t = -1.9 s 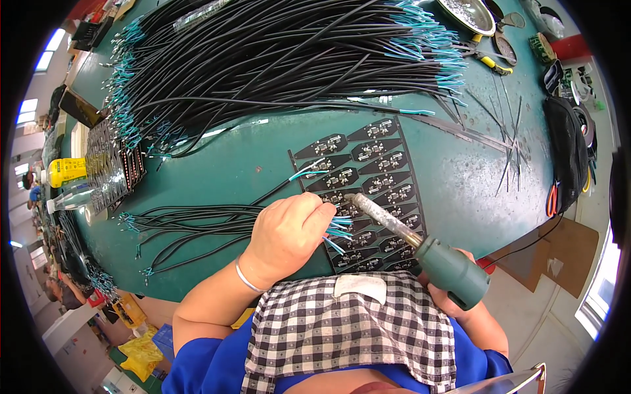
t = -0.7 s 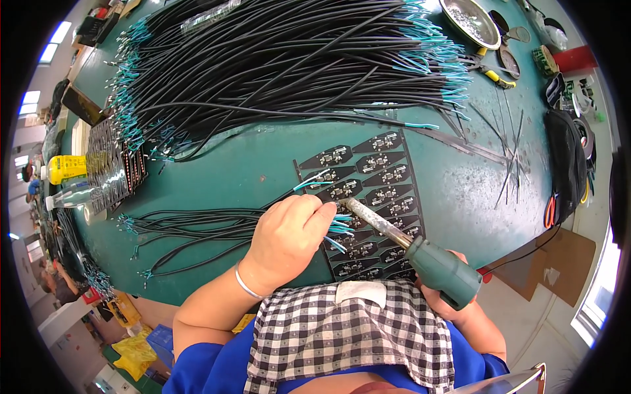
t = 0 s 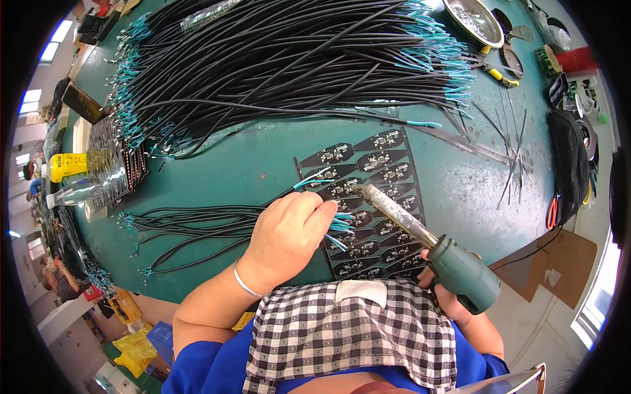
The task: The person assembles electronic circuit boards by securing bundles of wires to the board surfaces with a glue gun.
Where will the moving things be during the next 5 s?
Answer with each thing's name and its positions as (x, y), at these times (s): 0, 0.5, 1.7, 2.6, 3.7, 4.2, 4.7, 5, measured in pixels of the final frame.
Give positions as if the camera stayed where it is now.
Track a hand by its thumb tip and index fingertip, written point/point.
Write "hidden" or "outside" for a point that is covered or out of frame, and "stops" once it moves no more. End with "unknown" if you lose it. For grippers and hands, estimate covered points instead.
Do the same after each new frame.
green soldering gun: (448, 257) (450, 259) (445, 276) (432, 283) (454, 268) (432, 273) (425, 270) (423, 273)
small bundle of black wires with blue tips: (225, 221) (212, 223) (230, 231) (238, 231) (238, 226) (245, 225) stops
left hand: (322, 220)/(331, 205) (302, 220)/(319, 201) (329, 243)/(338, 230) (333, 240)/(344, 229) (337, 232)/(346, 221) stops
right hand: (423, 287)/(421, 275) (429, 282)/(424, 279) (428, 295)/(423, 283) (414, 302)/(416, 280) (434, 293)/(429, 265) (416, 289)/(417, 277) (413, 288)/(415, 275) (408, 296)/(412, 276)

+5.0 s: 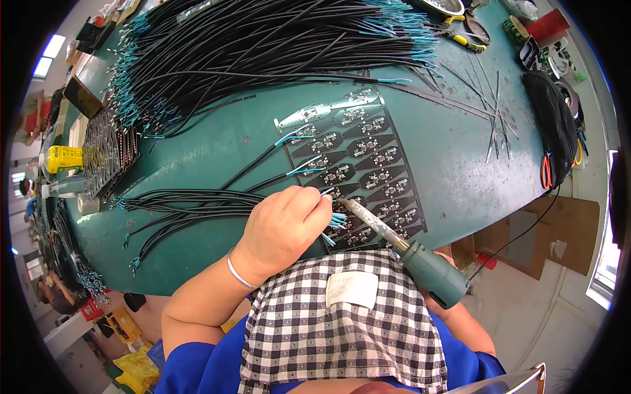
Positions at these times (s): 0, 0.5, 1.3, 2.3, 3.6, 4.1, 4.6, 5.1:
green soldering gun: (417, 259) (434, 255) (436, 255) (431, 259) (425, 256) (421, 257) (434, 258) (448, 255)
small bundle of black wires with blue tips: (223, 203) (224, 201) (223, 216) (226, 213) (224, 210) stops
left hand: (318, 214)/(324, 202) (316, 212)/(324, 200) (320, 228)/(329, 214) (324, 230)/(332, 218) (322, 224)/(328, 213) stops
right hand: (404, 287)/(405, 263) (419, 274)/(419, 254) (419, 279)/(418, 262) (416, 280)/(416, 263) (417, 278)/(417, 258) (412, 277)/(412, 258) (419, 279)/(423, 253) (429, 279)/(425, 259)

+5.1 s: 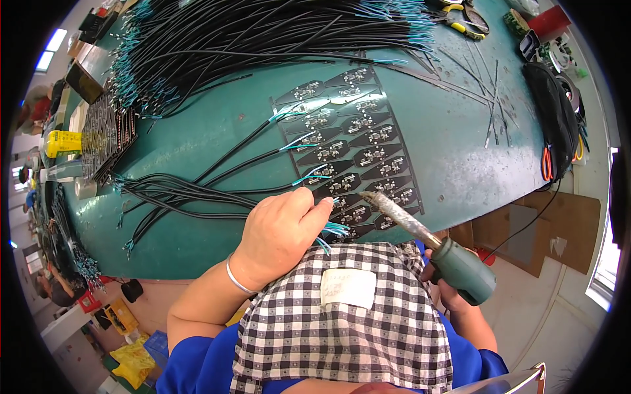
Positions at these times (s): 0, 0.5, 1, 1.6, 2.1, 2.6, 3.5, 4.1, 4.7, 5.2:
green soldering gun: (450, 257) (436, 255) (436, 255) (430, 257) (429, 257) (446, 249) (431, 248) (422, 245) (438, 248) (429, 250)
small bundle of black wires with blue tips: (219, 198) (219, 196) (219, 197) (220, 197) (217, 195) (214, 193) (218, 217) (220, 212) stops
right hand: (430, 282)/(426, 261) (419, 275)/(420, 257) (419, 276)/(420, 258) (417, 277)/(417, 262) (417, 279)/(416, 264) (430, 275)/(426, 254) (417, 271)/(420, 251) (414, 267)/(414, 250) (422, 270)/(424, 250) (420, 270)/(421, 255)

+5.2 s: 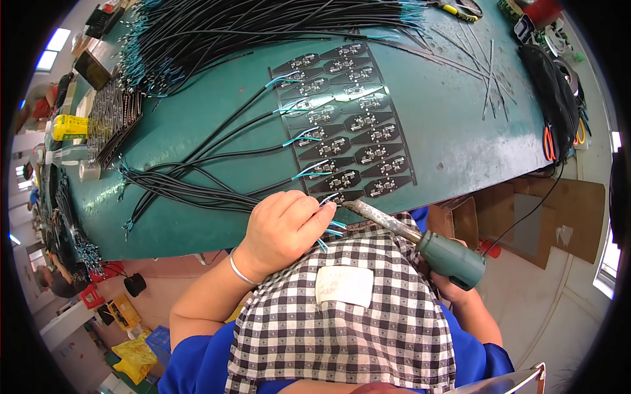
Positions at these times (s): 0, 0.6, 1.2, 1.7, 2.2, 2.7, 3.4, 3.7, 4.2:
green soldering gun: (434, 247) (432, 249) (447, 134) (457, 139) (522, 147) (511, 192) (447, 214) (441, 213) (461, 213)
small bundle of black wires with blue tips: (219, 199) (218, 200) (172, 196) (172, 167) (173, 145) (196, 177) (204, 187) stops
left hand: (319, 218)/(329, 208) (319, 219)/(328, 208) (263, 221)/(261, 206) unknown
right hand: (424, 269)/(425, 253) (425, 271)/(423, 256) (443, 161)/(417, 135) (450, 163)/(428, 135) (517, 175)/(497, 148) (497, 234)/(489, 187) (439, 258)/(434, 234) (436, 256)/(432, 230) (444, 249)/(440, 225)

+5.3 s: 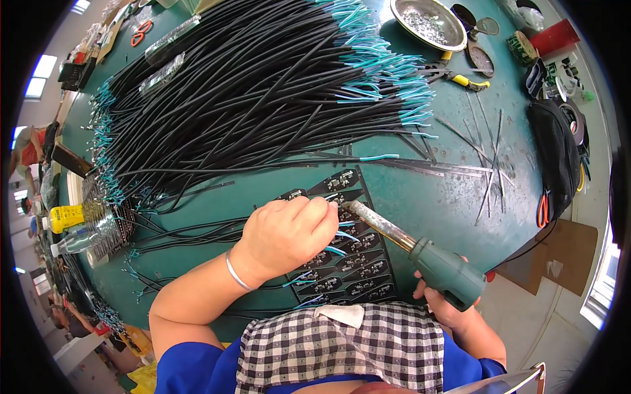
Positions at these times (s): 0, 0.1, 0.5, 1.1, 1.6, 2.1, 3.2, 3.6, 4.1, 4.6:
green soldering gun: (428, 257) (428, 257) (425, 260) (450, 256) (443, 272) (426, 269) (429, 278) (423, 278) (434, 282) (440, 279)
small bundle of black wires with blue tips: (221, 230) (221, 230) (223, 227) (220, 226) (228, 234) (231, 233) (232, 233) (235, 229) stops
left hand: (319, 219)/(329, 209) (319, 219)/(329, 209) (323, 215)/(325, 210) (322, 220)/(330, 209) (319, 237)/(331, 223) (327, 235)/(334, 224) (325, 238)/(335, 228) (329, 236)/(337, 226) (328, 232)/(337, 221) (326, 230)/(339, 222)
right hand: (417, 292)/(417, 274) (416, 293)/(416, 276) (424, 281)/(419, 270) (432, 284)/(430, 267) (430, 297)/(424, 285) (413, 299)/(411, 286) (418, 301)/(413, 289) (419, 298)/(414, 287) (416, 303)/(418, 283) (423, 298)/(419, 282)

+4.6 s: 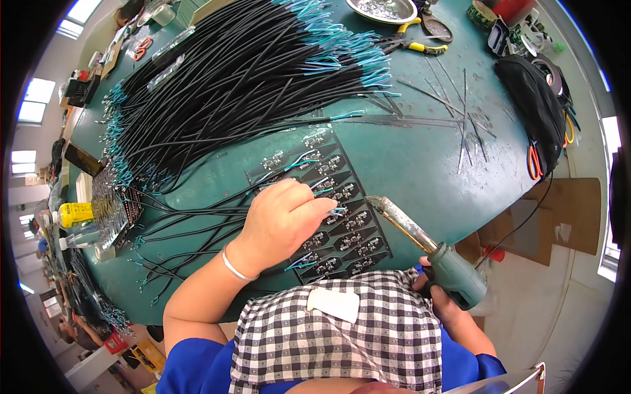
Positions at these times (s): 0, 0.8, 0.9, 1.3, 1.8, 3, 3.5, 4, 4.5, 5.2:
green soldering gun: (445, 261) (420, 268) (424, 270) (423, 271) (419, 274) (428, 265) (423, 266) (417, 265) (428, 266) (433, 257)
small bundle of black wires with blue tips: (225, 214) (235, 219) (235, 220) (237, 221) (237, 221) (234, 219) (234, 219) (233, 219) (233, 220) (213, 218)
left hand: (317, 216)/(328, 204) (325, 227)/(335, 214) (326, 229)/(337, 215) (328, 233)/(338, 219) (327, 233)/(338, 221) (319, 220)/(329, 208) (321, 227)/(333, 209) (322, 226)/(333, 207) (321, 225)/(332, 207) (307, 223)/(309, 204)
right hand: (429, 283)/(423, 267) (404, 292)/(406, 268) (408, 292)/(410, 269) (408, 292)/(411, 272) (406, 295)/(407, 274) (415, 284)/(407, 260) (407, 289)/(404, 271) (403, 291)/(402, 273) (408, 284)/(405, 269) (413, 277)/(408, 282)

